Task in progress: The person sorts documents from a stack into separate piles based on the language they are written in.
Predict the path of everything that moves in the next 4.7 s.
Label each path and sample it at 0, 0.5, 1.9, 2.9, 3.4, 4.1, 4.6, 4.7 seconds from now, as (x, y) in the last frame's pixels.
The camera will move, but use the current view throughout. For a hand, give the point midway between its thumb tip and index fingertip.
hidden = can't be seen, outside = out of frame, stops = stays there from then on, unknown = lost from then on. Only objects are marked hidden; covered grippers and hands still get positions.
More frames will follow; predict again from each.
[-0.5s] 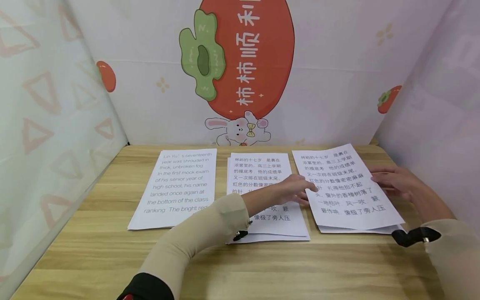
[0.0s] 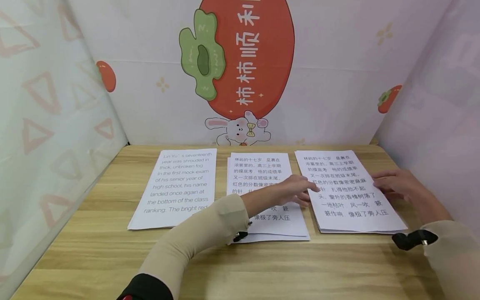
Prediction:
left hand: (318, 191) (310, 186) (234, 176) (224, 182) (223, 180) (227, 178) (231, 184) (232, 185)

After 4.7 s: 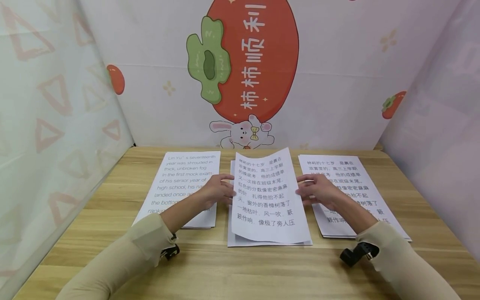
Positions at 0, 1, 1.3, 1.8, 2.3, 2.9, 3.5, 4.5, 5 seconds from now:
white sheet with Chinese text: (266, 193) (273, 190) (276, 189) (284, 185) (297, 184) (310, 185) (322, 186) (344, 187) (347, 190)
left hand: (235, 187) (240, 186) (243, 186) (251, 185) (263, 184) (276, 183) (288, 183) (316, 192) (320, 196)
right hand: (296, 186) (304, 183) (309, 182) (319, 179) (331, 181) (344, 181) (355, 181) (370, 177) (382, 179)

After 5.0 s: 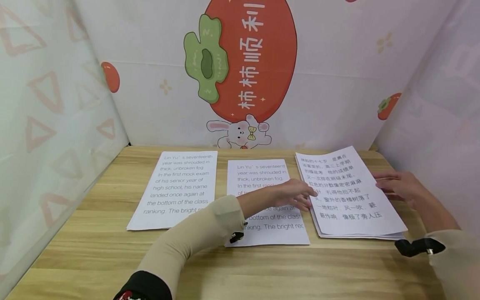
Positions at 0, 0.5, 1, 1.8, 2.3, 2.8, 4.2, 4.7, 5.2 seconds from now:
left hand: (318, 196) (308, 196) (274, 183) (241, 178) (226, 177) (220, 179) stops
right hand: (378, 179) (377, 184) (332, 183) (301, 182) stops

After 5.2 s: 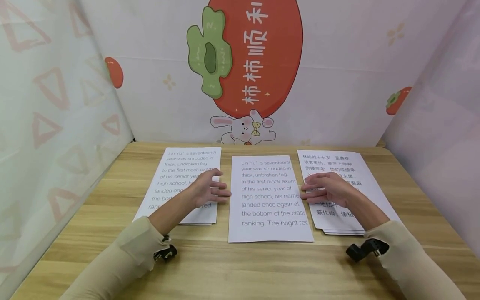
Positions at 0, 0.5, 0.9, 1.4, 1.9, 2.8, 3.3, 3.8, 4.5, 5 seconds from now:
white sheet with English text: (267, 195) (267, 195) (265, 196) (266, 194) (265, 193) (267, 197) (263, 184) (264, 186) (259, 186) (253, 183)
left hand: (221, 174) (221, 174) (222, 175) (224, 174) (225, 173) (234, 187) (229, 180) (230, 181) (227, 178) (222, 177)
right hand: (307, 181) (306, 183) (305, 182) (304, 184) (304, 185) (302, 185) (297, 186) (296, 186) (283, 180) (278, 178)

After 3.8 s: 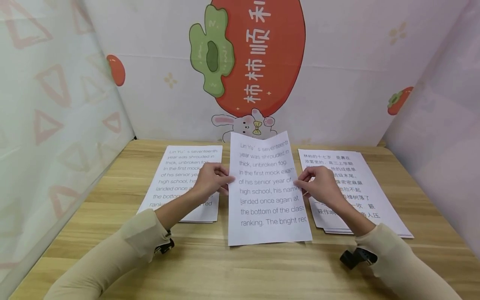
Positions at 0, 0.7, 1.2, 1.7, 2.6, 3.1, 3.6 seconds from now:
white sheet with English text: (265, 185) (260, 185) (254, 182) (243, 179) (210, 176) (191, 179) (187, 180)
left hand: (231, 180) (229, 176) (223, 176) (210, 172) (176, 164) (161, 166) (154, 167)
right hand: (298, 185) (284, 179) (279, 178) (275, 179) (243, 170) (224, 169) (221, 168)

